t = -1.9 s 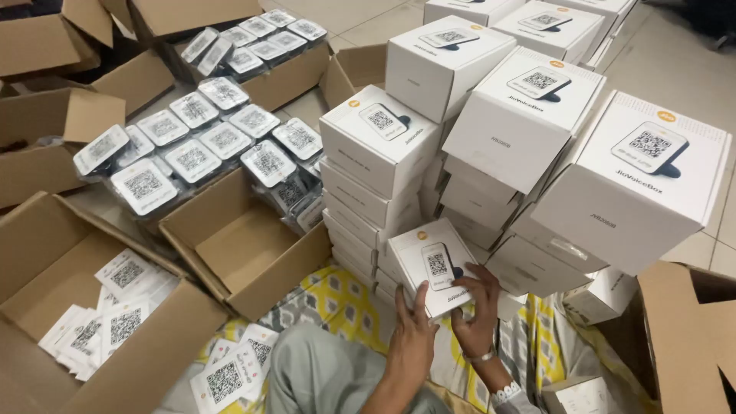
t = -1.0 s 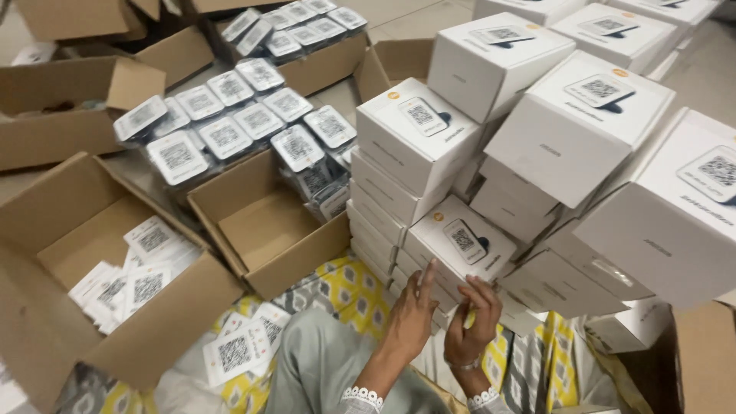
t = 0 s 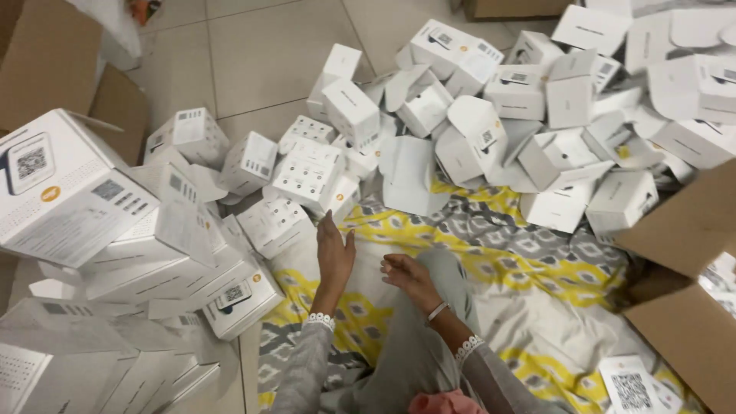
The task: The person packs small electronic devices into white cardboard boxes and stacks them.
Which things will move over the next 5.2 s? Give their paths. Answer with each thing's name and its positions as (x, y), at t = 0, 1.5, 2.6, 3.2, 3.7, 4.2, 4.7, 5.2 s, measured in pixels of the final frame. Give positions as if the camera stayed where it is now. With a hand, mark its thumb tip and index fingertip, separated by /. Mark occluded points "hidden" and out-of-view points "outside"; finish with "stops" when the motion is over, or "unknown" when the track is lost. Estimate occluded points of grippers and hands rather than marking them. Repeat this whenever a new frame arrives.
white JioVoiceBox box: (306, 175) (438, 210) (631, 371) (616, 348) (615, 355) (634, 346) (648, 386) (651, 373)
left hand: (352, 231)/(328, 211) (440, 251)/(430, 195) (595, 328)/(614, 361) (576, 318)/(591, 354) (572, 321)/(595, 356) (566, 311)/(572, 321) (581, 344)/(611, 307) (600, 370)/(609, 322)
right hand: (390, 271)/(385, 257) (410, 249)/(405, 243) (693, 412)/outside (580, 385)/(653, 366) (592, 405)/(663, 365) (665, 390)/(670, 360) (662, 389)/(658, 371) (682, 380)/(684, 368)

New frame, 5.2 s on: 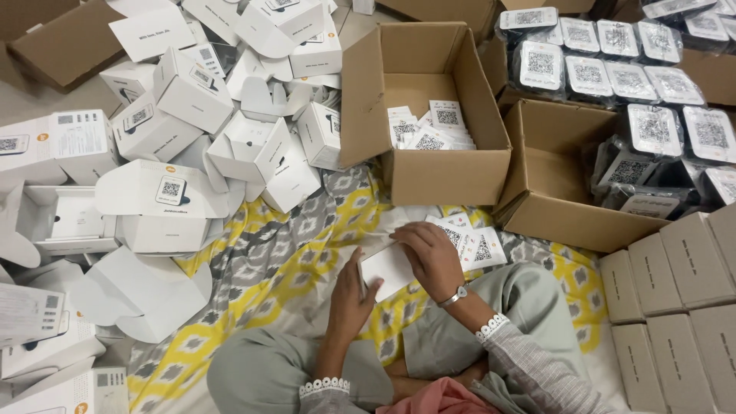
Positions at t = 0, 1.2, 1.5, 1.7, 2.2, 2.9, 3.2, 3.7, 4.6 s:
white JioVoiceBox box: (386, 269) (394, 291) (404, 316) (404, 315) (379, 286) (363, 274) (369, 271) (396, 219) hidden
plastic-wrapped QR code device: (653, 129) (653, 129) (653, 129) (653, 129) (653, 129) (653, 129) (653, 129) (653, 129) (650, 108)
left hand: (383, 285)/(355, 249) (338, 271)/(347, 271) (357, 281)/(366, 282) (363, 280)/(370, 281) (338, 251)/(344, 250) (238, 246)/(244, 230) (344, 264)/(351, 263) (464, 224)/(466, 222) (552, 178)/(555, 177)
right hand: (403, 249)/(396, 242) (392, 317)/(382, 294) (402, 349)/(400, 324) (407, 344)/(397, 324) (385, 312)/(368, 301) (382, 319)/(363, 312) (381, 314)/(366, 305) (527, 192)/(525, 185) (659, 138)/(648, 137)

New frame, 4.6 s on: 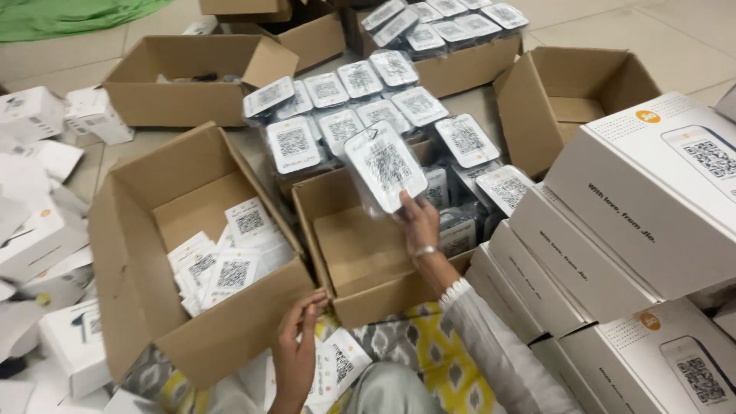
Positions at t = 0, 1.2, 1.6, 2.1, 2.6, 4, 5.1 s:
plastic-wrapped QR code device: (384, 168) outside outside outside outside hidden hidden
white QR code card: (296, 375) (296, 375) (296, 375) (296, 375) (296, 375) outside outside
left hand: (315, 309)/(325, 297) outside outside outside outside outside outside
right hand: (405, 194)/(402, 191) outside outside outside outside outside outside

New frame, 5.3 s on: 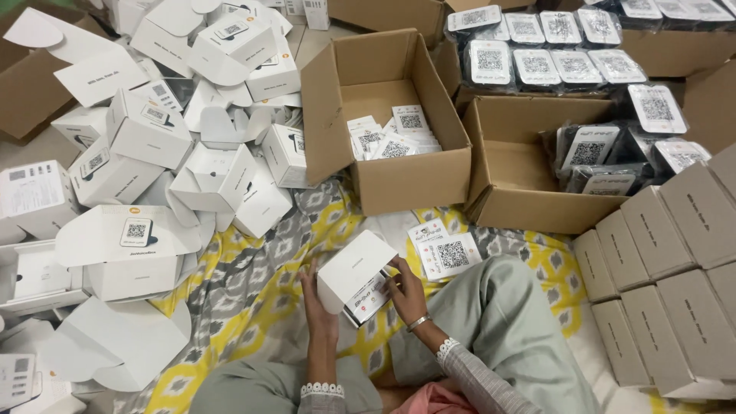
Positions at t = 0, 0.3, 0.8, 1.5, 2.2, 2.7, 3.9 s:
white JioVoiceBox box: (358, 279) (359, 283) (363, 282) (362, 297) (354, 279) (349, 268) (350, 267)
left hand: (298, 276)/(316, 261) (299, 276)/(319, 261) (298, 283)/(319, 261) (348, 299)/(326, 292) (323, 291)/(324, 281) (315, 263)/(324, 247) (315, 269)/(320, 250)
right hand: (391, 281)/(391, 258) (389, 283)/(388, 266) (391, 283)/(390, 274) (373, 276)/(382, 260) (368, 256)/(373, 247) (366, 224)/(352, 237) (364, 215)/(348, 234)

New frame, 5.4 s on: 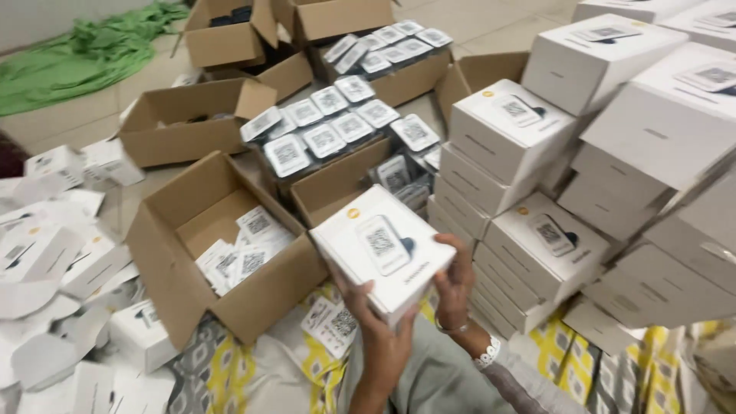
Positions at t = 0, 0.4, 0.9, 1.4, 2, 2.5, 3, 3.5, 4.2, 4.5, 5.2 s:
white JioVoiceBox box: (382, 251) (551, 254) (542, 221) (581, 209) stops
white JioVoiceBox box: hidden hidden hidden hidden outside outside outside outside (283, 396) (271, 408) (271, 403)
left hand: (409, 309)/(364, 281) (574, 309)/(563, 266) (564, 277)/(585, 235) (408, 288)/(379, 251) outside outside outside outside outside/(238, 410) outside outside
right hand: (436, 274)/(440, 239) (625, 282)/(641, 252) (593, 256)/(614, 239) (456, 277)/(455, 271) outside outside outside outside outside/(304, 388) outside outside

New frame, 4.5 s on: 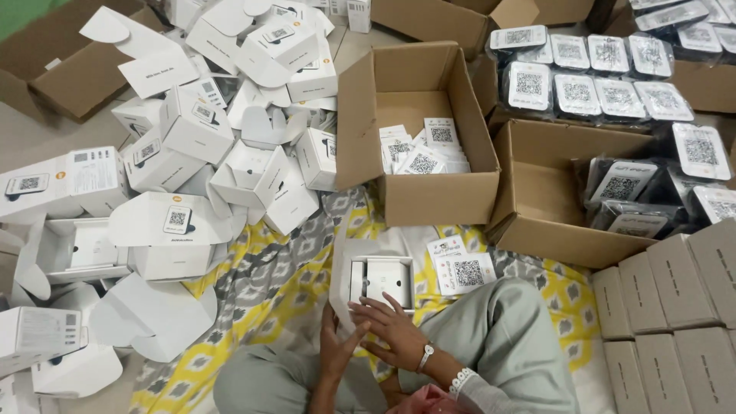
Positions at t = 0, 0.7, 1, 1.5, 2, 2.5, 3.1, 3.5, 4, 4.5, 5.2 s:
white JioVoiceBox box: (377, 283) (371, 277) (373, 279) (374, 279) (372, 278) (366, 274) (354, 269) stops
plastic-wrapped QR code device: (634, 224) (634, 224) (634, 224) (634, 224) (634, 224) (634, 224) (634, 224) (646, 206) (631, 203) (564, 172) (408, 271)
left hand: (367, 323)/(344, 295) (309, 241)/(308, 239) (329, 282)/(295, 283) (380, 305)/(373, 283) (369, 292)/(371, 266) (363, 288)/(370, 259) (583, 220)/(587, 199) (645, 218)/(666, 201) (631, 227)/(650, 217) (561, 173)/(545, 161) (414, 284)/(406, 264)
right hand: (363, 345)/(355, 311) (378, 335)/(374, 306) (397, 323)/(393, 302) (387, 321)/(387, 302) (388, 325)/(380, 294) (380, 324)/(377, 290) (592, 211)/(612, 197) (570, 226)/(582, 212) (564, 234)/(571, 229) (590, 217)/(589, 217) (416, 254)/(415, 257)

